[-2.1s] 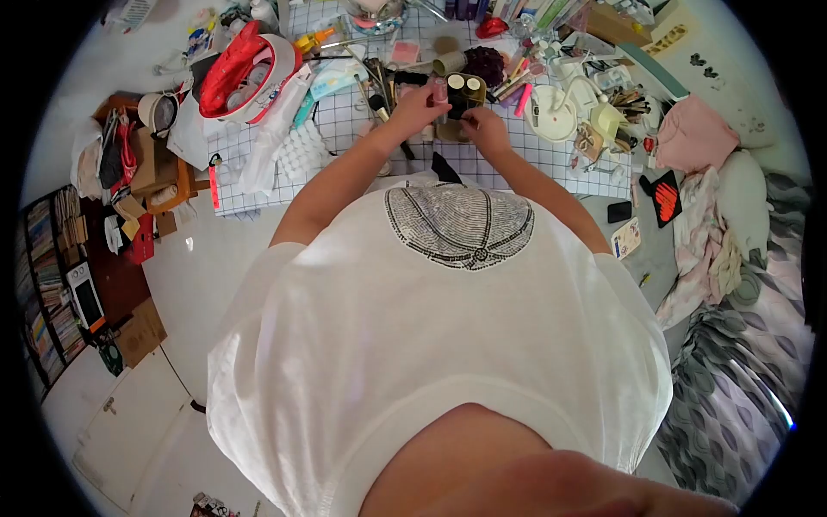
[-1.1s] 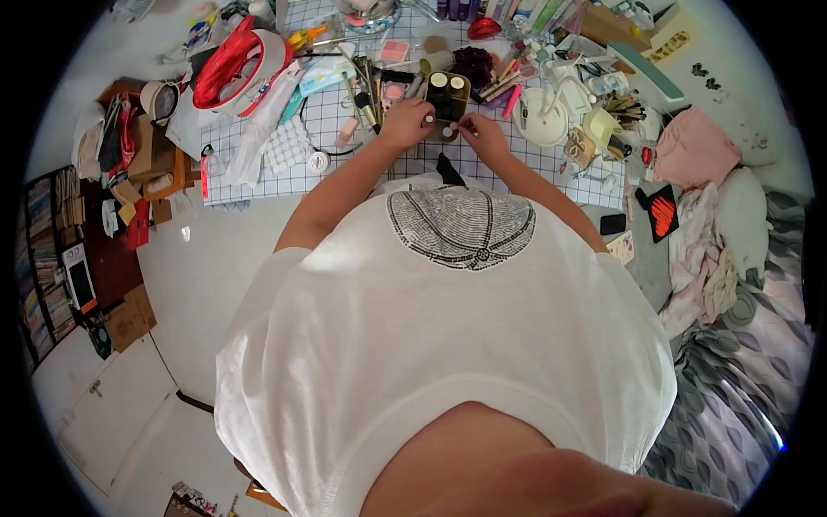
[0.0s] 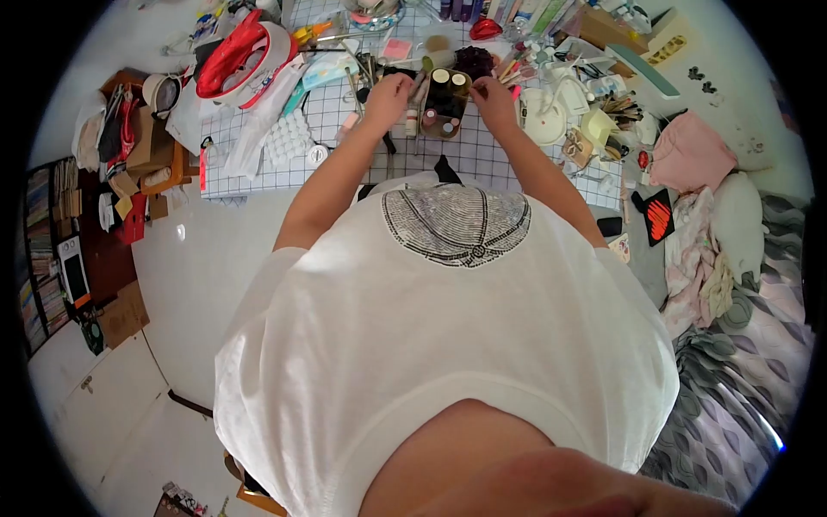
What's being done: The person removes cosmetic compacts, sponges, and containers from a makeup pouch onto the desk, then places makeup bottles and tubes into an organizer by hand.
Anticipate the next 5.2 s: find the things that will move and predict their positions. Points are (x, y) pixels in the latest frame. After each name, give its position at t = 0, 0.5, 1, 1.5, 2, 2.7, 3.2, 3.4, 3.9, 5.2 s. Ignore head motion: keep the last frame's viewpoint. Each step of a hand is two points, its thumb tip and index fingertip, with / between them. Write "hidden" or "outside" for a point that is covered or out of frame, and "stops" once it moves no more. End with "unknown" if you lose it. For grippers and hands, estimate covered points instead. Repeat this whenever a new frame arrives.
small peach makeup bottle: (348, 125) (348, 123) (349, 121) (353, 116) (382, 89) (428, 115) (431, 119) stops
left hand: (409, 83)/(410, 83) (347, 95)/(351, 93) (347, 120)/(347, 112) (351, 124)/(345, 113) (395, 105)/(392, 82) (425, 120)/(427, 111) (427, 122)/(430, 112) (427, 123)/(429, 111) (431, 124)/(431, 111) (425, 108)/(430, 101)
right hand: (470, 90)/(476, 86) (472, 89)/(479, 82) (402, 126)/(396, 115) (396, 126)/(389, 113) (382, 115)/(397, 85) (451, 122)/(459, 113) (447, 132)/(448, 123) (446, 129)/(448, 117) (452, 135)/(454, 123) (465, 116)/(467, 106)

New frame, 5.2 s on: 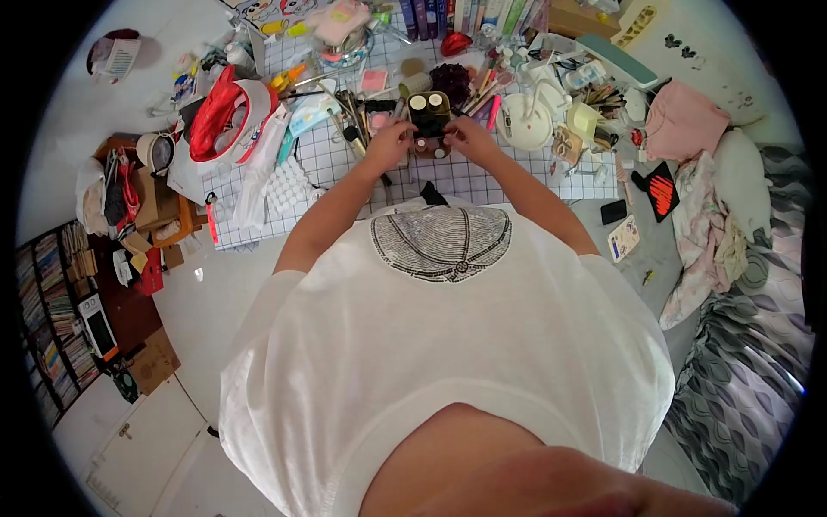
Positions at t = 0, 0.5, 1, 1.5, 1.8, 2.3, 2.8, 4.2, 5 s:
frosted pink lip gloss tube: hidden hidden (473, 76) (477, 72) (476, 79) (482, 129) (434, 150) (430, 149) hidden
left hand: (410, 139)/(413, 131) (408, 104)/(408, 94) unknown
right hand: (449, 140)/(449, 129) (457, 104)/(454, 87) (478, 87)/(480, 76) (482, 77)/(492, 76) (481, 96)/(492, 83) (474, 129)/(492, 112) (438, 153)/(441, 140) (440, 145)/(452, 123) (437, 154)/(439, 141)

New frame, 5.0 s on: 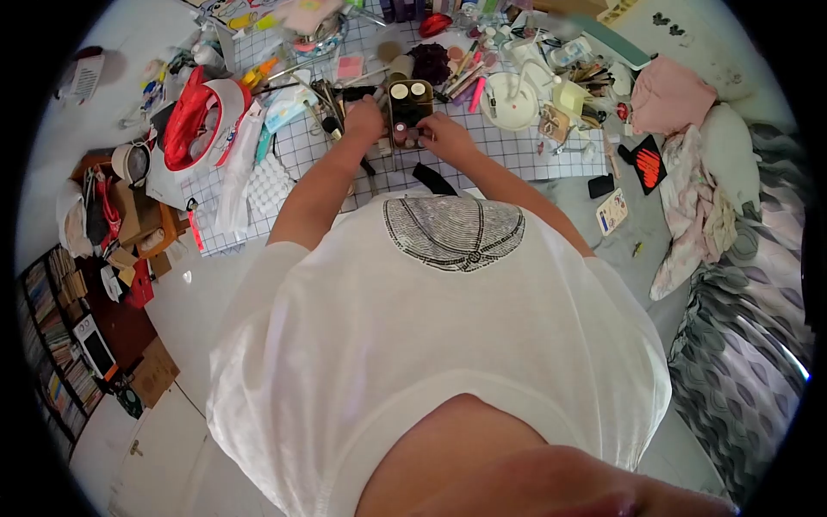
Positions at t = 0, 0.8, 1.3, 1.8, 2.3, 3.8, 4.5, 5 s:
pair of frosted lip gloss tubes: (380, 100) (354, 104) (408, 99) (446, 111) (435, 121) (417, 139) (420, 141) hidden
short pink makeup tube: hidden hidden hidden hidden hidden hidden (460, 110) (422, 136)
left hand: (379, 116)/(368, 105) (362, 112)/(362, 112) (403, 120)/(407, 108) (420, 135)/(419, 124) (404, 136)/(404, 127) (412, 152)/(410, 145) (410, 142)/(412, 133) (394, 141)/(400, 133)
right hand: (422, 141)/(422, 127) (458, 114)/(466, 105) (443, 101)/(449, 86) (466, 96)/(467, 95) (448, 114)/(450, 108) (419, 139)/(427, 133) (456, 120)/(455, 108) (434, 130)/(433, 117)

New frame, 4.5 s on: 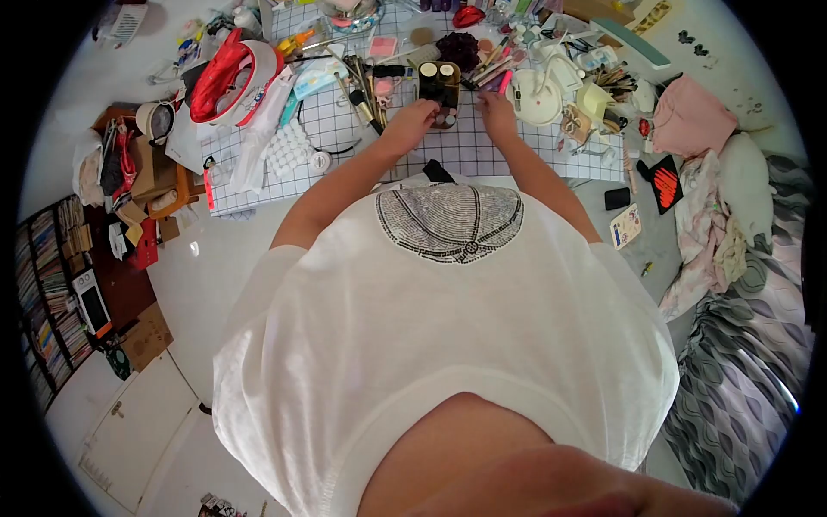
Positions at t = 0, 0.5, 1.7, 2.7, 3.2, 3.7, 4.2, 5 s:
short pink makeup tube: (486, 98) (447, 112) (440, 113) (449, 116) (449, 120) hidden hidden hidden
left hand: (434, 119)/(436, 110) (418, 115)/(425, 109) (423, 115)/(425, 106) (428, 112)/(430, 110) (414, 105)/(411, 98) (432, 114)/(433, 107) (428, 108)/(421, 97) (422, 100)/(419, 96)
right hand: (480, 106)/(481, 94) (459, 105)/(459, 94) (435, 127)/(434, 121) (453, 122)/(457, 108) (454, 111)/(462, 96) (471, 112)/(471, 101) (461, 127)/(467, 104) (457, 104)/(459, 82)

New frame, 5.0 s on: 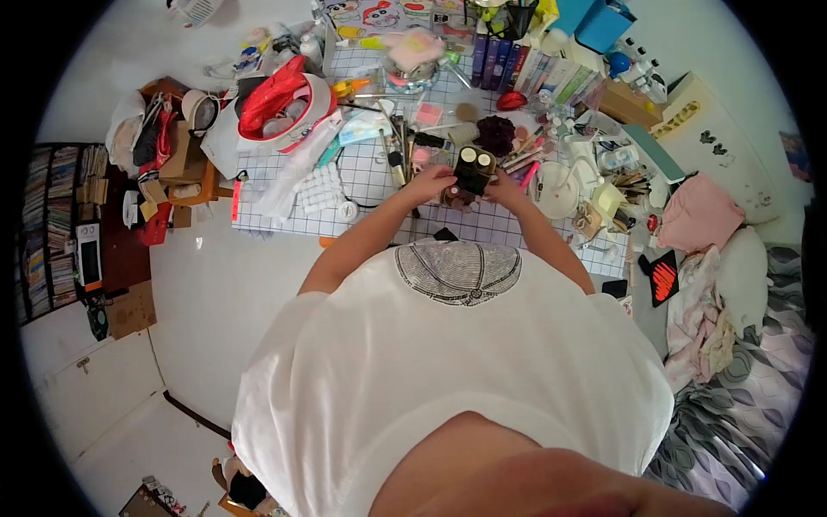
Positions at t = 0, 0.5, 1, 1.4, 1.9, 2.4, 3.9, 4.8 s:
clear round container topped with pink pads: (412, 59) (412, 59) (414, 60) (417, 62) (429, 80) stops
translucent white box with flip lids: hidden hidden hidden hidden hidden hidden (445, 77) (565, 104)
left hand: (455, 179)/(452, 172) (390, 127)/(392, 123) (377, 93)/(371, 82) (382, 86)/(370, 72) (391, 115)/(385, 105) (399, 119)/(385, 106) (444, 104)/(445, 75) (546, 109)/(538, 106)
right hand: (484, 187)/(490, 165) (448, 129)/(453, 116) (417, 87)/(423, 72) (422, 87)/(427, 79) (434, 106)/(441, 99) (437, 115)/(446, 96) (443, 108)/(457, 96) (586, 124)/(584, 119)

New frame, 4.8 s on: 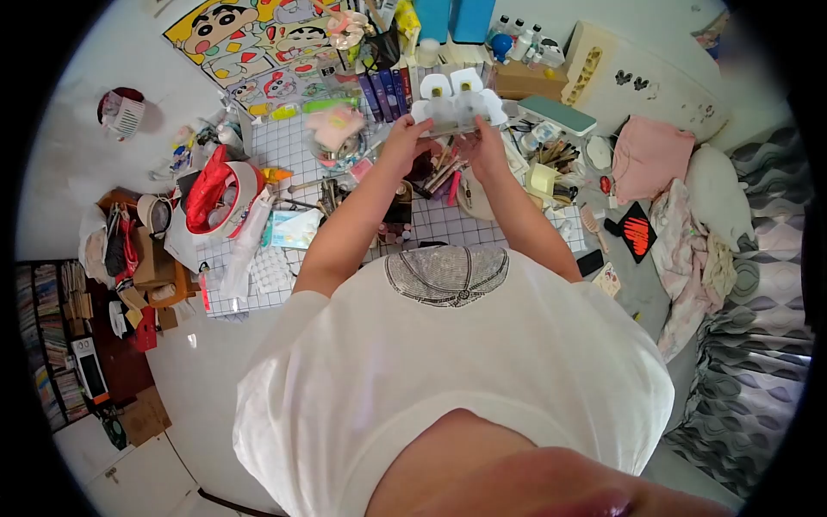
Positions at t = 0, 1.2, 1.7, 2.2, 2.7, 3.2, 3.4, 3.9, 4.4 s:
amber makeup organizer: (397, 213) (397, 213) (397, 213) (395, 208) (393, 205) (320, 185) (294, 185) (275, 156) (277, 141)
translucent white box with flip lids: (455, 106) (426, 131) stops
left hand: (431, 119)/(425, 119) (396, 140)/(395, 140) (371, 175)/(375, 171) (382, 212)/(380, 197) (380, 209)/(374, 194) (302, 184)/(316, 181) (277, 184)/(295, 183) (258, 157)/(274, 153) (261, 142)/(271, 140)
right hand: (475, 116)/(475, 112) (455, 134)/(454, 131) (417, 190)/(417, 185) (408, 212)/(413, 202) (412, 201)/(415, 202) (336, 189)/(341, 181) (307, 201)/(314, 198) (290, 160)/(293, 161) (290, 143)/(292, 146)

